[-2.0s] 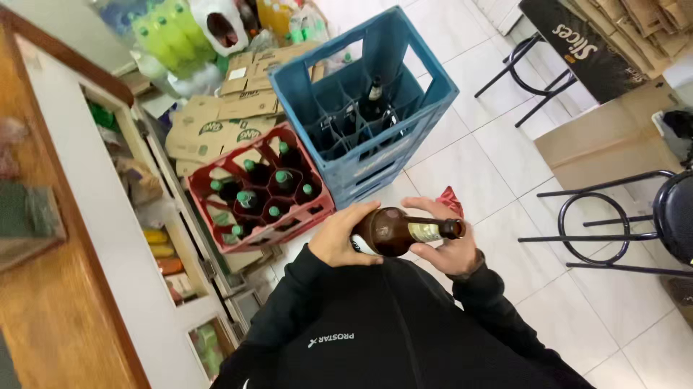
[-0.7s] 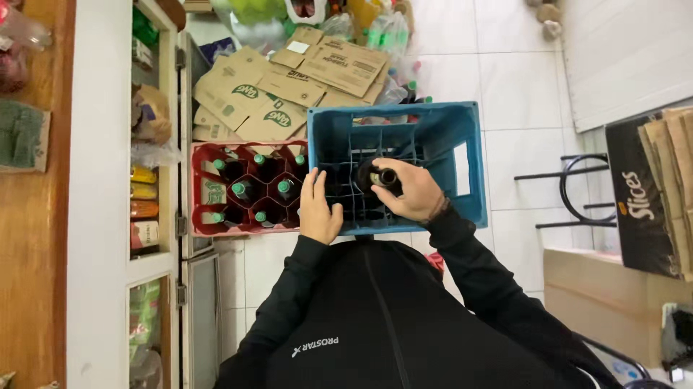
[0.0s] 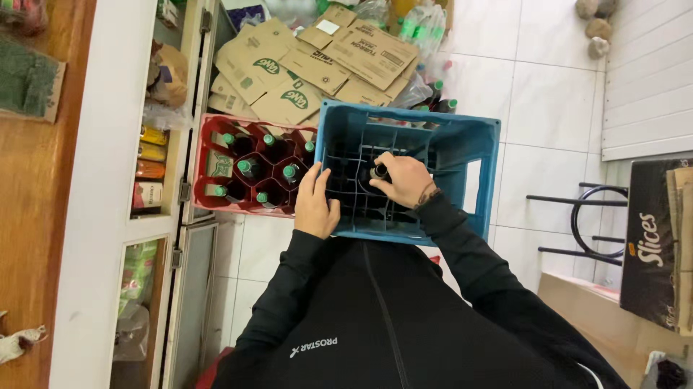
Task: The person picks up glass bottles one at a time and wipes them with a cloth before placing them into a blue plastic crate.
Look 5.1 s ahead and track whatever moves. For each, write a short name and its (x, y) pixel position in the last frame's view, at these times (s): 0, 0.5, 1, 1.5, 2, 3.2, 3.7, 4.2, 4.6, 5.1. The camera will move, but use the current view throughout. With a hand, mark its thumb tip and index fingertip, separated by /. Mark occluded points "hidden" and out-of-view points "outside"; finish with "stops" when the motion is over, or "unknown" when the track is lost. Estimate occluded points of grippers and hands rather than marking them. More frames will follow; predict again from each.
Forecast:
beige knitted cloth: (17, 343) (17, 343) (17, 343) (17, 343) (17, 343) (17, 343) (17, 343) outside (10, 304) (7, 303)
left hand: (328, 200)/(329, 169) (329, 198)/(329, 170) (332, 194)/(329, 172) (326, 214)/(328, 201) (220, 293)/(216, 283) outside outside outside outside outside
right hand: (373, 181)/(378, 162) (377, 185)/(377, 170) (407, 191)/(404, 180) (339, 262)/(334, 258) (244, 304)/(241, 304) outside outside outside outside outside

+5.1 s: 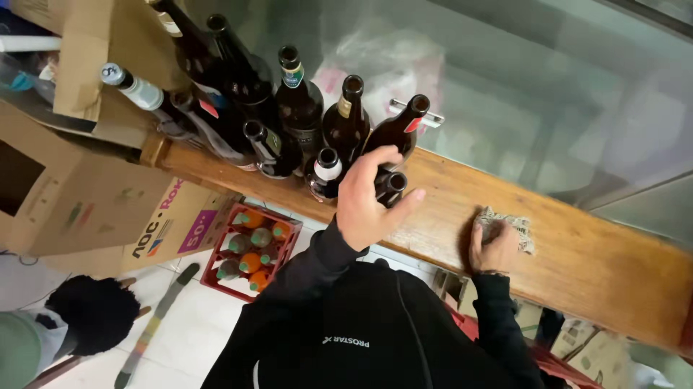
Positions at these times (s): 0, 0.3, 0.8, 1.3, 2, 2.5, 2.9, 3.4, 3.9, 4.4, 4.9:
brown glass bottle with blue and white label: (390, 187) (390, 187) (395, 214) (471, 236) (477, 243) (474, 237) (476, 236) (473, 238) stops
beige knitted cloth: (506, 229) (504, 229) (500, 225) (502, 258) (497, 245) (491, 238) (495, 238) (481, 238) (487, 244) (483, 232) (494, 240)
left hand: (422, 192)/(395, 150) (420, 181)/(405, 182) (439, 208)/(419, 220) (499, 230)/(497, 228) (533, 248)/(518, 247) (484, 236)/(486, 227) (478, 226)/(486, 222) (515, 257)/(503, 231) (446, 214)/(472, 225) (519, 242)/(498, 247) (477, 233)/(459, 232)
right hand: (479, 223)/(495, 222) (475, 221)/(492, 221) (473, 225)/(497, 233) (550, 256)/(532, 243) (510, 267)/(520, 231) (516, 256)/(510, 219) (517, 250)/(517, 221) (474, 262)/(501, 226) (505, 255)/(508, 226) (482, 256)/(504, 220) (517, 248)/(518, 224)

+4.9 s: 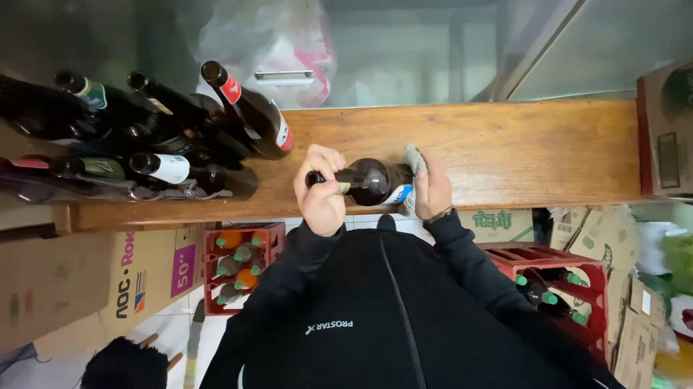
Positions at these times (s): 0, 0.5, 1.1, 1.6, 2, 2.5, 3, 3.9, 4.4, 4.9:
brown glass bottle with blue and white label: (368, 182) (360, 191) (361, 178) (363, 183) (367, 177) (367, 183) (372, 194) (355, 200) (364, 198) (339, 195)
beige knitted cloth: (413, 173) (382, 177) (411, 172) (385, 170) (398, 176) (406, 172) (391, 180) (376, 189) (392, 183) (401, 169)
left hand: (337, 180)/(327, 185) (373, 184)/(365, 186) (305, 166)/(306, 185) (387, 172)/(363, 182) (354, 149)/(326, 154) (327, 174)/(319, 192) (360, 188)/(361, 184) (372, 189)/(361, 204) (349, 199)/(341, 208) (284, 216)/(282, 220)
right hand: (422, 174)/(418, 149) (369, 207)/(383, 164) (408, 179)/(419, 145) (373, 206)/(388, 153) (390, 201)/(407, 156) (411, 176)/(412, 149) (379, 210)/(397, 172) (365, 205)/(353, 155) (396, 198)/(397, 159) (411, 170)/(404, 139)

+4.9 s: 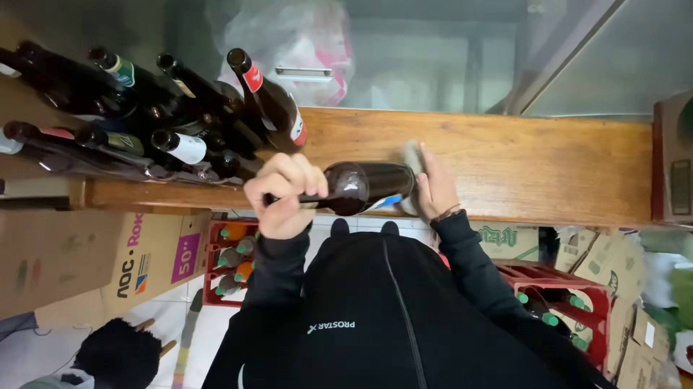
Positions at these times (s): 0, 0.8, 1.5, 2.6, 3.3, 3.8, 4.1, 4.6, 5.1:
brown glass bottle with blue and white label: (352, 188) (391, 188) (461, 314) outside outside outside outside outside outside
beige knitted cloth: (413, 173) (402, 178) (394, 182) stops
left hand: (297, 203)/(294, 208) (433, 199)/(412, 201) (408, 327)/(483, 280) outside outside outside outside outside outside
right hand: (422, 174)/(419, 143) (371, 227)/(412, 173) (433, 319)/(495, 308) outside outside outside outside outside outside

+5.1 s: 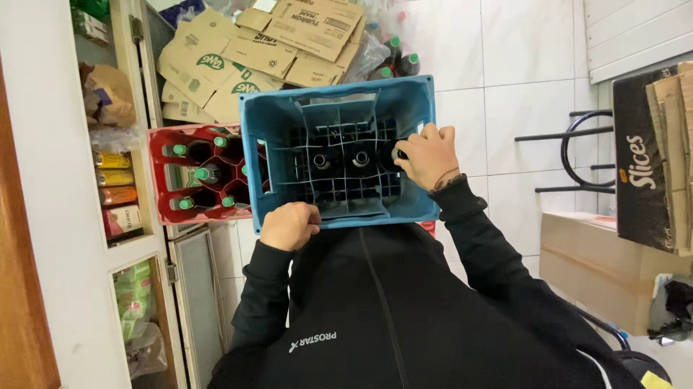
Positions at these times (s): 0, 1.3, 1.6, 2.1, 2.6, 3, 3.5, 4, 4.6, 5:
left hand: (317, 230)/(316, 225) (288, 257)/(282, 244) (223, 325)/(216, 320) outside outside outside outside outside outside outside
right hand: (397, 160)/(401, 149) (283, 265)/(283, 259) (222, 324)/(219, 323) outside outside outside outside outside outside outside

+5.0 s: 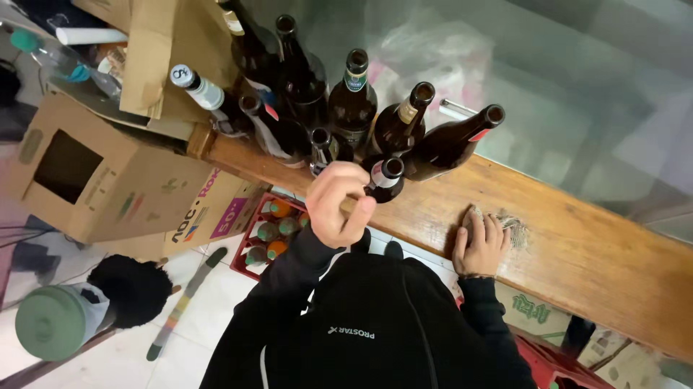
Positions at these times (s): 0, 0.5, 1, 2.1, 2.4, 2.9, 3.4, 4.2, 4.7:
brown glass bottle with white neck label and red and white body label: (383, 179) (390, 184) (387, 199) (470, 238) (474, 239) (471, 243) (473, 242) (468, 254) (458, 237)
beige knitted cloth: (498, 227) (497, 230) (495, 226) (525, 246) (517, 245) (511, 248) (514, 245) (516, 247) (504, 242)
left hand: (371, 197)/(366, 199) (429, 182)/(408, 158) (410, 193)/(405, 203) (535, 265)/(526, 261) (513, 262)/(504, 241) (537, 256)/(517, 265) (522, 256)/(508, 251) (554, 302)/(533, 274) (461, 226)/(475, 238)
right hand: (461, 228)/(472, 212) (463, 229)/(473, 216) (462, 226)/(473, 213) (522, 285)/(547, 248) (533, 267)/(533, 235) (531, 268)/(537, 239) (534, 261)/(534, 231) (516, 282)/(536, 244) (519, 254)/(522, 229)

